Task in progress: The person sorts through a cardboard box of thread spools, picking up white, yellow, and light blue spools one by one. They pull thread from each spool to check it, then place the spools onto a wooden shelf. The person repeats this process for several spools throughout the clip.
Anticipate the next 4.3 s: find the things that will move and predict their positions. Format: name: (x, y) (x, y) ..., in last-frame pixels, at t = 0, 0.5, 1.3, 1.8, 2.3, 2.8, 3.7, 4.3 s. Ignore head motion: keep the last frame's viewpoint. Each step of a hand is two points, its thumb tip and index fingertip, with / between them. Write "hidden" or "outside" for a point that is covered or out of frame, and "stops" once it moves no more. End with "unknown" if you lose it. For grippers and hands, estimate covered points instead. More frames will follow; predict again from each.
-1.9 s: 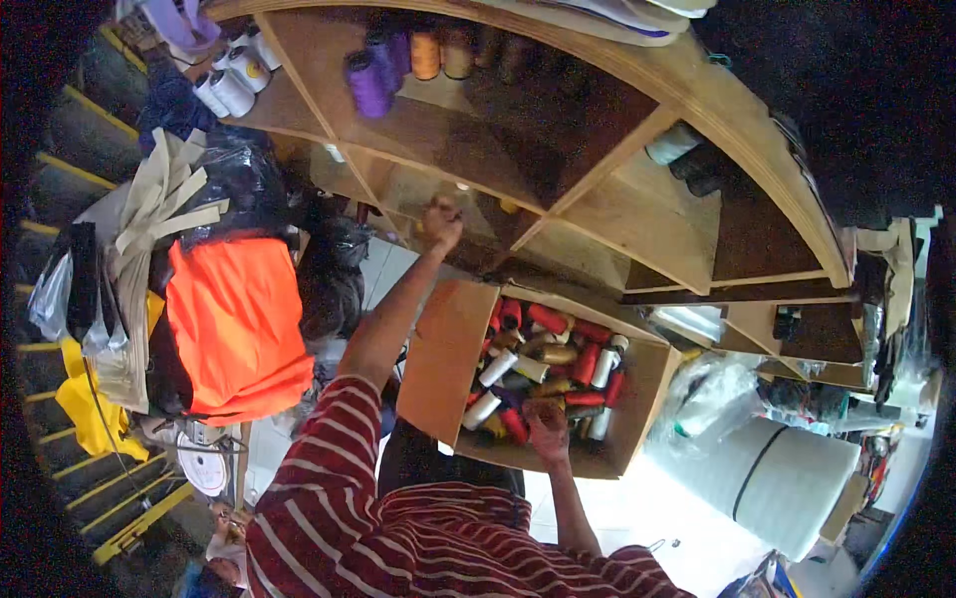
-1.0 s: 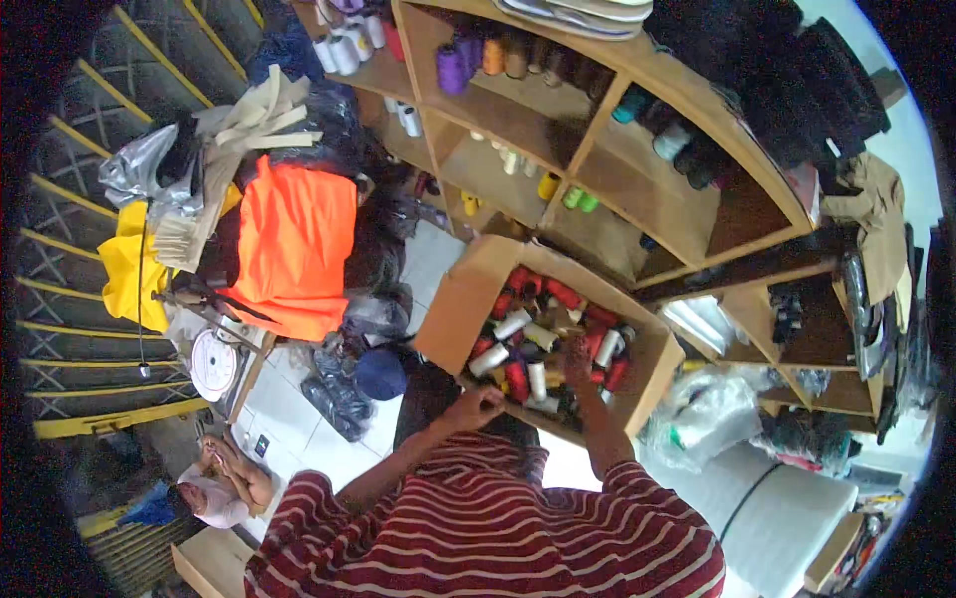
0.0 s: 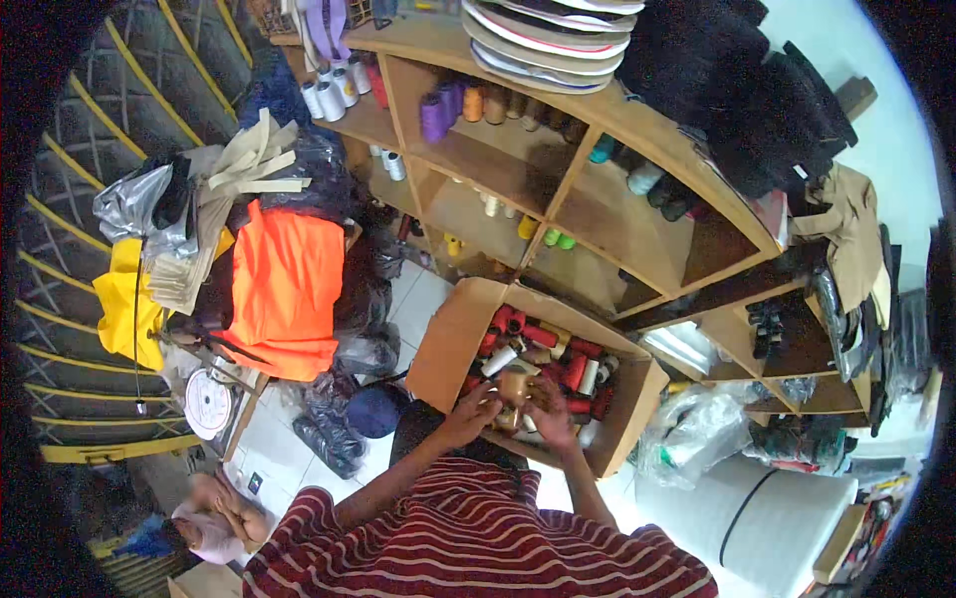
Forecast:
glossy gold thread spool with label: (512, 387) (488, 395) (454, 415) (445, 409) (444, 360) (433, 338) hidden hidden
mustard yellow thread spool: hidden hidden hidden (536, 357) (514, 344) (501, 323) (548, 323) (536, 309)
left hand: (501, 411)/(502, 393) (457, 384)/(507, 382) (438, 417)/(460, 407) (431, 409)/(452, 402) (425, 353)/(456, 352) (414, 336)/(447, 326) (562, 172)/(550, 146) (530, 225)/(528, 198)
right hand: (520, 402)/(528, 385) (552, 402)/(544, 401) (519, 345)/(525, 344) (536, 353)/(534, 361) (533, 379)/(515, 365) (505, 369)/(497, 349) (534, 362)/(541, 332) (518, 351)/(527, 323)

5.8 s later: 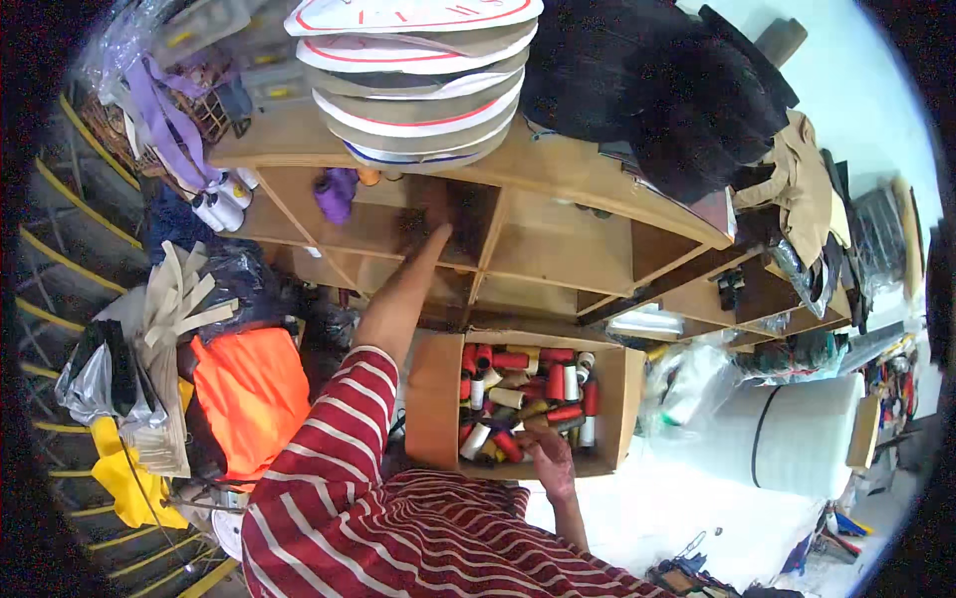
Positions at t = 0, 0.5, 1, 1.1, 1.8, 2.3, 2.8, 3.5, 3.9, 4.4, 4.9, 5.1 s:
white thread spool with black label: (584, 365) (584, 365) (584, 365) (584, 365) (584, 365) (583, 366) (586, 361) (559, 511) (565, 591) outside (552, 590) (547, 587)
left hand: (451, 195)/(434, 177) (451, 196)/(436, 178) (456, 330)/(454, 321) (459, 406)/(457, 398) (445, 492)/(438, 483) (421, 519)/(415, 515) (419, 524)/(414, 521) (505, 457)/(498, 430) (463, 469)/(512, 437) (484, 496)/(498, 443) (474, 484)/(496, 450) (459, 485)/(494, 454)
right hand: (528, 441)/(527, 428) (531, 449)/(530, 436) (534, 441)/(533, 437) (539, 432)/(541, 427) (562, 390)/(563, 383) (577, 377)/(578, 369) (571, 370)/(578, 357) (539, 451)/(539, 413) (554, 432)/(547, 416) (574, 433)/(577, 429) (577, 423)/(580, 423) (573, 420)/(576, 421)

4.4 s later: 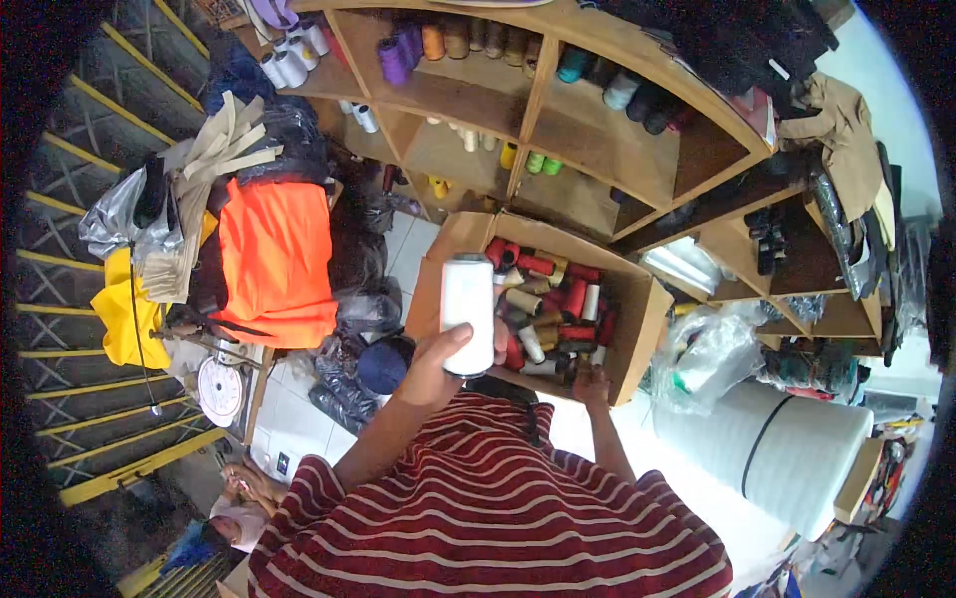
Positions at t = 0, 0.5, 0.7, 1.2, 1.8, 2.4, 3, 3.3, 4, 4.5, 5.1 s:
white thread spool with black label: (468, 314) (482, 318) (477, 323) (465, 332) (465, 320) (420, 307) (383, 319) (369, 344) (449, 374) stops
plain white thread spool: (597, 356) (597, 356) (597, 356) (590, 357) (576, 322) (438, 276) (412, 224) (391, 224) (349, 257) (362, 255) (359, 279)
left hand: (462, 325)/(497, 290) (456, 315)/(493, 300) (439, 313)/(490, 303) (441, 320)/(482, 310) (464, 317)/(478, 299) (420, 283)/(460, 278) (471, 340)/(432, 292) (487, 376)/(446, 323) (471, 302)/(484, 290) (426, 214)/(424, 214) (469, 284)/(475, 275)
right hand: (583, 369)/(587, 367) (588, 360)/(591, 363) (585, 357)/(588, 359) (584, 355)/(587, 359) (584, 340)/(575, 333) (533, 306)/(508, 279) (543, 269)/(509, 268) (538, 263)/(505, 267) (515, 274)/(486, 283) (508, 274)/(481, 291) (508, 281)/(488, 289)

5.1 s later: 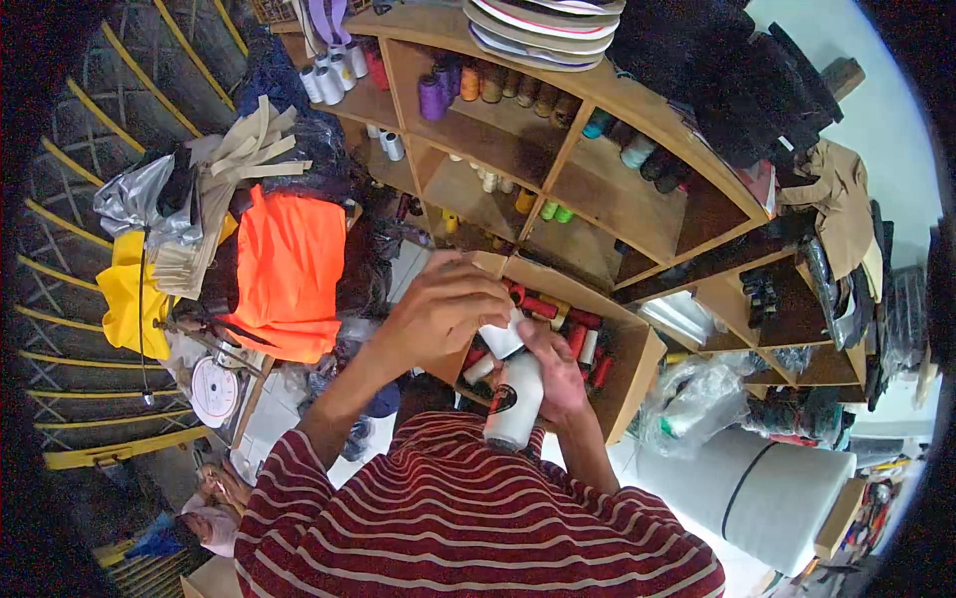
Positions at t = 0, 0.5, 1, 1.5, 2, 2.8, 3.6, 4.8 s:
white thread spool with black label: (514, 402) (511, 410) (504, 407) (507, 413) (529, 412) (534, 424) (532, 422) (504, 399)
plain white thread spool: (497, 324) (480, 313) (490, 309) (485, 323) (502, 315) (493, 338) (489, 339) (505, 301)
left hand: (494, 323)/(500, 315) (445, 236)/(446, 241) (452, 296)/(443, 259) (453, 284)/(458, 278) (432, 269)/(431, 230) (469, 300)/(470, 298) (482, 315)/(482, 304) (475, 340)/(475, 338)
right hand: (526, 323)/(505, 328) (514, 334)/(500, 340) (511, 341)/(510, 314) (510, 351)/(509, 325) (544, 336)/(514, 324) (534, 340)/(502, 348) (524, 344)/(499, 350) (516, 339)/(527, 308)

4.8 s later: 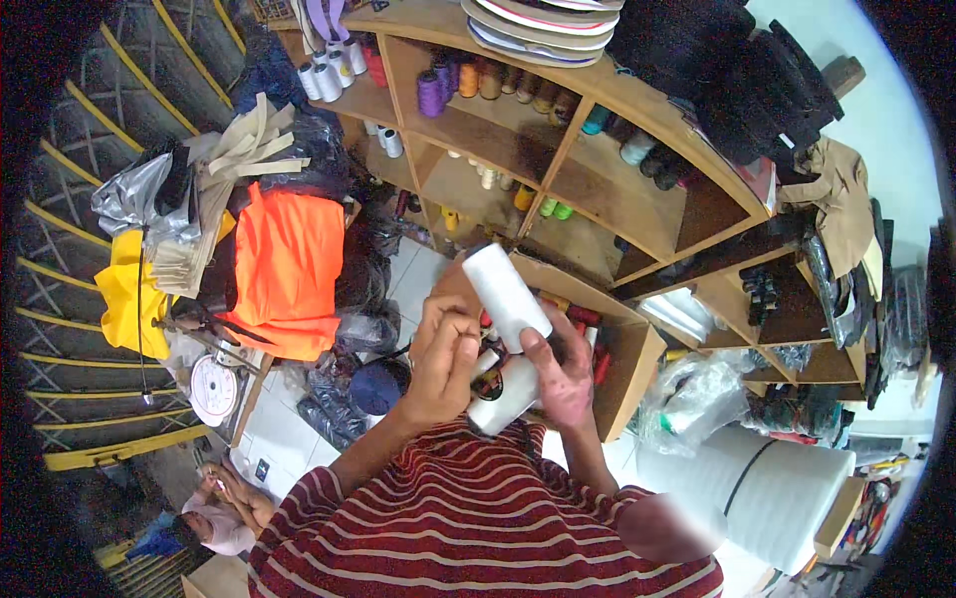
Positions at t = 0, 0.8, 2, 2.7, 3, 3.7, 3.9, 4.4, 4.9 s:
white thread spool with black label: (503, 396) (512, 393) (542, 366) (539, 370) (540, 374) (538, 375) (538, 378) (538, 375) (542, 367)
plain white thread spool: (505, 298) (485, 333) (484, 328) (481, 328) (477, 336) stops
left hand: (475, 337)/(474, 335) (492, 293)/(484, 283) (485, 351)/(498, 315) (467, 259)/(463, 254) (433, 229)/(434, 230) (452, 285)/(445, 287) (419, 248)/(422, 251) (458, 330)/(469, 309) (467, 305)/(462, 300)
right hand: (516, 336)/(527, 304) (488, 373)/(507, 323) (509, 370)/(522, 317) (507, 373)/(519, 320) (505, 380)/(515, 329) (509, 379)/(514, 333) (508, 381)/(511, 336) (508, 382)/(510, 336) (512, 384)/(503, 343)

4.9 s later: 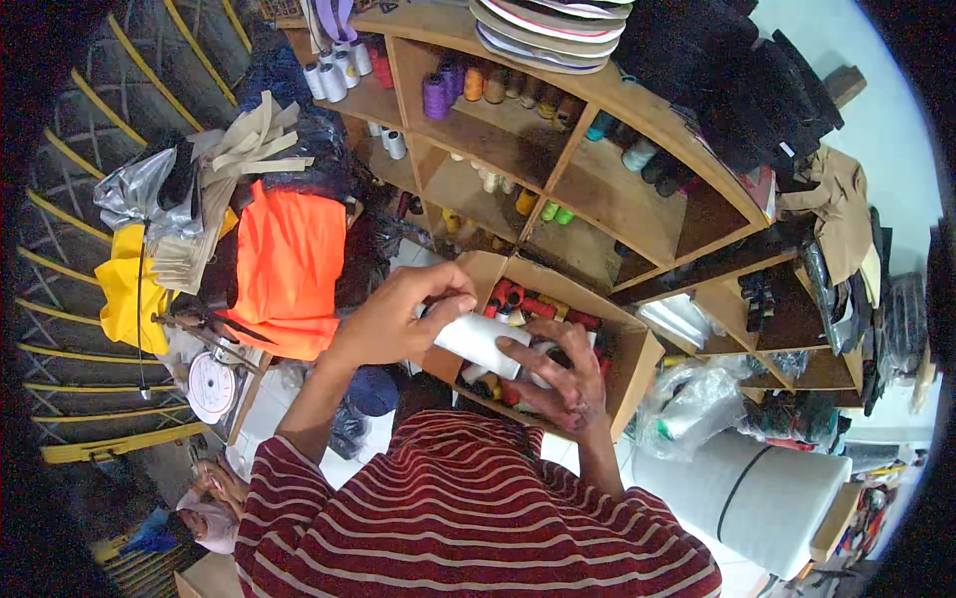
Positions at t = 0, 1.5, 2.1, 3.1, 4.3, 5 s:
white thread spool with black label: (544, 369) (550, 372) (484, 394) (491, 396) (442, 380) (414, 375)
plain white thread spool: (478, 341) (486, 321) (426, 319) (459, 306) (394, 255) (354, 140)
left hand: (471, 307)/(466, 301) (480, 316)/(479, 259) (423, 285)/(442, 227) (412, 297)/(422, 280) (396, 273)/(396, 246) (364, 146)/(347, 137)
right hand: (513, 386)/(505, 345) (519, 373)/(509, 352) (466, 398)/(478, 346) (484, 331)/(488, 310) (462, 324)/(448, 317) (426, 368)/(429, 341)

